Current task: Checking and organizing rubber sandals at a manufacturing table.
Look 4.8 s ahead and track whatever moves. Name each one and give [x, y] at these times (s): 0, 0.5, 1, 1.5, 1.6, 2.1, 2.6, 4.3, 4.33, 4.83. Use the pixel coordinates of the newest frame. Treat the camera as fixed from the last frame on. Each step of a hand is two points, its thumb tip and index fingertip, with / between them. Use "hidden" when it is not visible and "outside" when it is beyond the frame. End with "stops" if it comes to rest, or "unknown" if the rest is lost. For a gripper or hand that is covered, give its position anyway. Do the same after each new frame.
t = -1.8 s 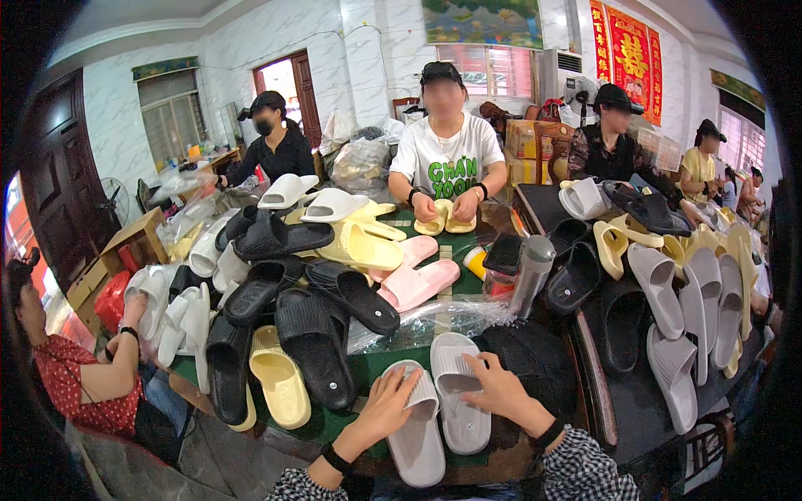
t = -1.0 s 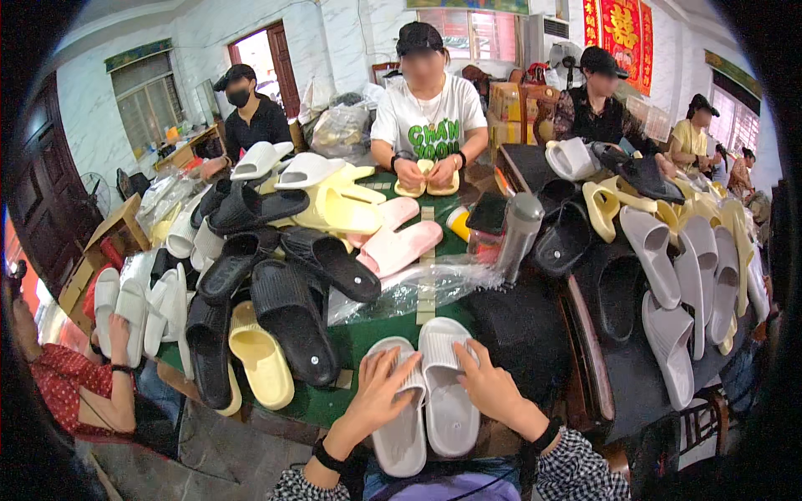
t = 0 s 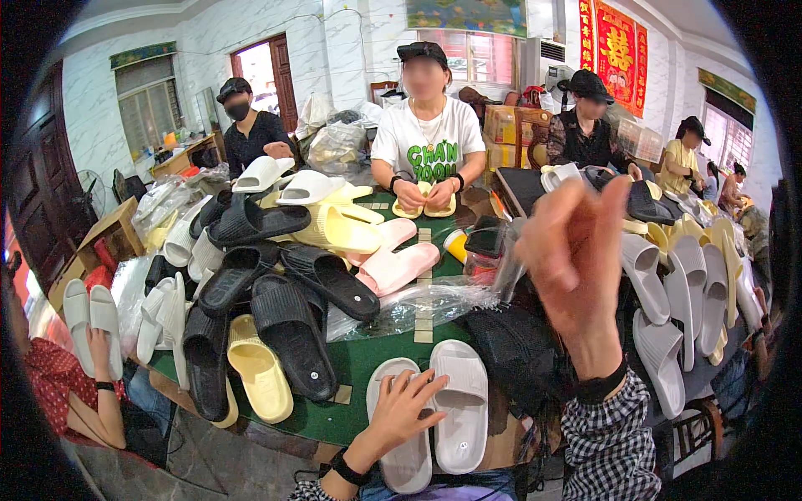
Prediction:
thin clear plastic loop fastener: hidden hidden [465, 307] [456, 327] [456, 339] [471, 353] [450, 380] hidden hidden [450, 412]
right hand: [618, 175]/[552, 222] [497, 308]/[514, 301] [476, 313]/[476, 302] [490, 326]/[481, 321] [486, 334]/[476, 328] [474, 350]/[464, 345] [488, 367]/[475, 365] [443, 405]/[458, 393] [442, 405]/[459, 393] [463, 416]/[458, 406]

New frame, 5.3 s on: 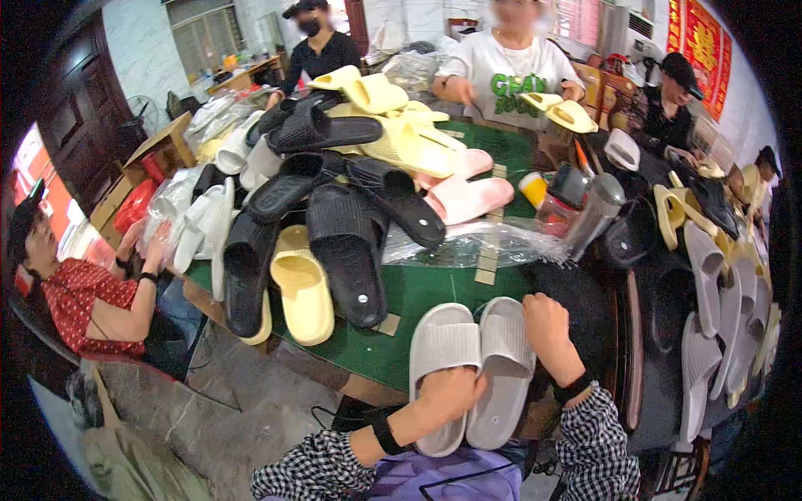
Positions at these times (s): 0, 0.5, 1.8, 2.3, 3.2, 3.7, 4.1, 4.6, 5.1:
thin clear plastic loop fastener: [504, 333] hidden hidden hidden [502, 305] [497, 306] [497, 302] [490, 303] [484, 303]
left hand: [487, 376]/[463, 383] [499, 370]/[483, 359] [497, 328]/[495, 315] [503, 298]/[500, 289] [495, 305]/[493, 301] [489, 307]/[487, 302] [482, 307]/[482, 303] [478, 307]/[479, 304] [473, 306]/[474, 302]
right hand: [530, 313]/[529, 311] [498, 286]/[499, 284] [526, 291]/[524, 291] [514, 297]/[513, 296] [511, 299]/[507, 293] [508, 302]/[503, 298] [510, 299]/[506, 292] [502, 300]/[501, 294] [493, 301]/[490, 296]

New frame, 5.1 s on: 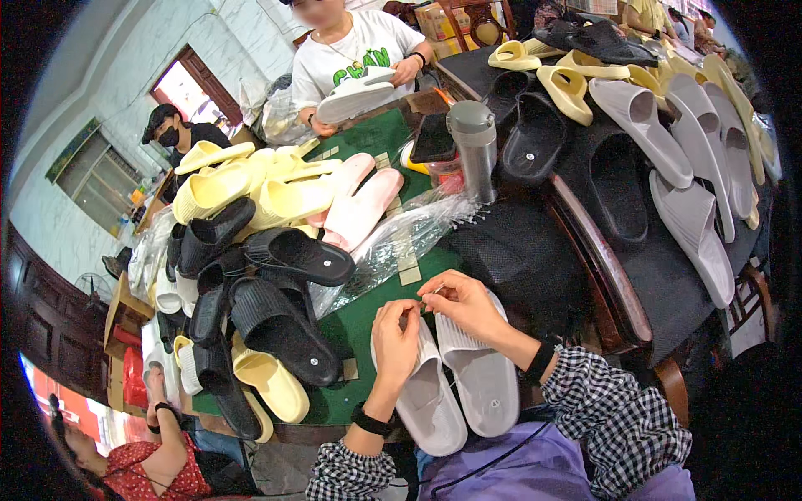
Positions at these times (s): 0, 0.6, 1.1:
left hand: [414, 310]/[413, 305] [414, 305]/[415, 304] [452, 393]/[447, 368]
right hand: [426, 297]/[422, 294] [436, 289]/[426, 281] [453, 264]/[447, 268]

